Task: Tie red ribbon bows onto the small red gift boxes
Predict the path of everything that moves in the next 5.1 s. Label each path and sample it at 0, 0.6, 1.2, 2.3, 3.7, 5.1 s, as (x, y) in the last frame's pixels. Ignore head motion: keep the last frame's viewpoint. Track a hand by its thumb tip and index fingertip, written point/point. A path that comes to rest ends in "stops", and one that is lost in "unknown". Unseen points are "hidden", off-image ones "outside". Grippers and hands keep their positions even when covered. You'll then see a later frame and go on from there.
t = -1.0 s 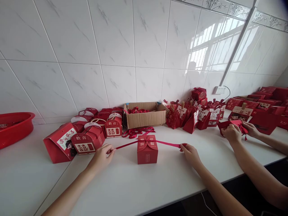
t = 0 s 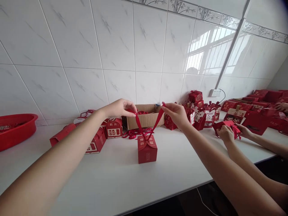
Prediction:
red satin ribbon: (147, 137) (148, 125) (148, 130) (147, 143) (152, 138) (144, 141)
left hand: (136, 117)/(136, 114) (150, 108)/(146, 98) (146, 106)/(142, 100) (145, 144)/(134, 144) (151, 138)/(149, 136) (142, 140)/(138, 144)
right hand: (162, 108)/(162, 108) (151, 104)/(152, 102) (155, 105)/(155, 101) (151, 142)/(157, 145) (155, 134)/(152, 136) (147, 140)/(147, 143)

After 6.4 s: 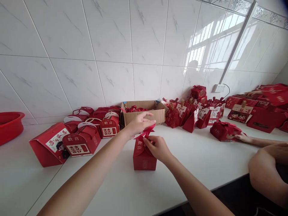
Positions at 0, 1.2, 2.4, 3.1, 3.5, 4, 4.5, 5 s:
small red gift box: (144, 156) (144, 156) (141, 163) (143, 168) stops
red satin ribbon: (146, 134) (145, 141) (143, 143) (144, 151) (145, 152) (142, 151) (140, 153) (136, 152)
left hand: (155, 121)/(152, 118) (145, 142)/(141, 143) (144, 141)/(142, 140) (143, 149)/(145, 149) (142, 150)/(145, 149) (138, 149)/(143, 151) (140, 147)/(143, 149) (137, 158)/(128, 163)
right hand: (143, 140)/(147, 149) (145, 138)/(150, 137) (143, 144)/(146, 153) (150, 152)/(146, 153) (154, 155)/(153, 158) (149, 148)/(143, 148) (150, 155)/(138, 158) (150, 155)/(137, 151)

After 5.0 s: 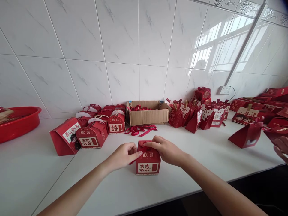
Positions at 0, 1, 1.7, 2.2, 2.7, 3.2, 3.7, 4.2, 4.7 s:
red satin ribbon: (142, 146) (147, 144) (146, 145) (145, 144) (149, 149) (152, 150) (153, 150) (150, 149) (151, 152)
left hand: (143, 151)/(135, 155) (144, 149)/(146, 147) (145, 144)/(143, 145) (152, 143)/(150, 145) (153, 145)/(142, 149) (152, 147)/(149, 151) (153, 148)/(152, 149) stops
right hand: (155, 150)/(143, 145) (156, 150)/(144, 154) (159, 151)/(145, 156) (157, 151)/(145, 157) (156, 145)/(158, 142) (160, 141)/(160, 139) (162, 146)/(169, 159) (154, 163)/(160, 175) (157, 156)/(162, 164)

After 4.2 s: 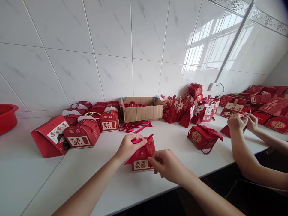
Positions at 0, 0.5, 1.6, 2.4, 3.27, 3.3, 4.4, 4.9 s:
right hand: (149, 159)/(156, 170) (152, 152)/(157, 159) (154, 166)/(148, 155) (155, 140)/(153, 142) (159, 169)/(152, 158) (160, 164)/(153, 156) (149, 139)/(157, 147) (153, 138)/(159, 148)

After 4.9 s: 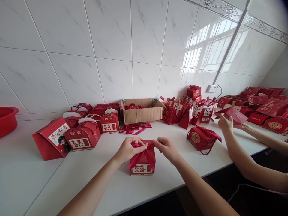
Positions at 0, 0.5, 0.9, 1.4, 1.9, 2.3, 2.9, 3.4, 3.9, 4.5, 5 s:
small red gift box: (143, 161) (143, 160) (144, 160) (144, 162) (144, 163) (144, 163) (144, 163) (144, 166) (143, 166) (157, 150) (181, 126)
red satin ribbon: (147, 148) (148, 147) (148, 148) (146, 149) (143, 148) (143, 148) (142, 152) (141, 154) (140, 155) (154, 141) (183, 120)
left hand: (147, 147)/(143, 148) (148, 146)/(144, 148) (148, 147)/(144, 148) (148, 147)/(141, 150) (139, 137)/(144, 141) (136, 135)/(142, 144) (141, 143)/(139, 149) (140, 144)/(134, 149) (139, 143)/(133, 149) (140, 141)/(139, 131) (140, 143)/(140, 133)
right hand: (153, 139)/(159, 149) (155, 139)/(160, 148) (155, 140)/(160, 149) (153, 139)/(159, 148) (150, 140)/(148, 140) (150, 141)/(148, 143) (145, 149)/(145, 150) (145, 151)/(145, 153) (144, 151)/(144, 152) (158, 138)/(158, 140) (175, 136)/(172, 135)

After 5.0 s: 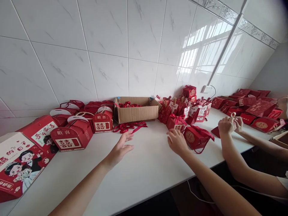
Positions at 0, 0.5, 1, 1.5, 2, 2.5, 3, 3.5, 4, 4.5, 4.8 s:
red and white gift box with cartoon couple: (20, 165) (20, 165) (4, 173) (100, 152) (123, 136) (135, 148) stops
left hand: (133, 144)/(134, 133) (113, 154)/(114, 132) (1, 173)/outside (89, 140)/(63, 127) (118, 134)/(117, 128) (124, 151)/(132, 142) (125, 127)/(120, 119) (129, 129)/(128, 127) stops
right hand: (170, 136)/(167, 134) (166, 144)/(164, 140) (166, 145)/(164, 141) (166, 145)/(164, 141) (160, 135)/(159, 133) (142, 115)/(139, 108) (145, 119)/(142, 119) (143, 120)/(142, 122) (138, 119)/(136, 118) (138, 119)/(136, 115) (137, 120)/(137, 115)

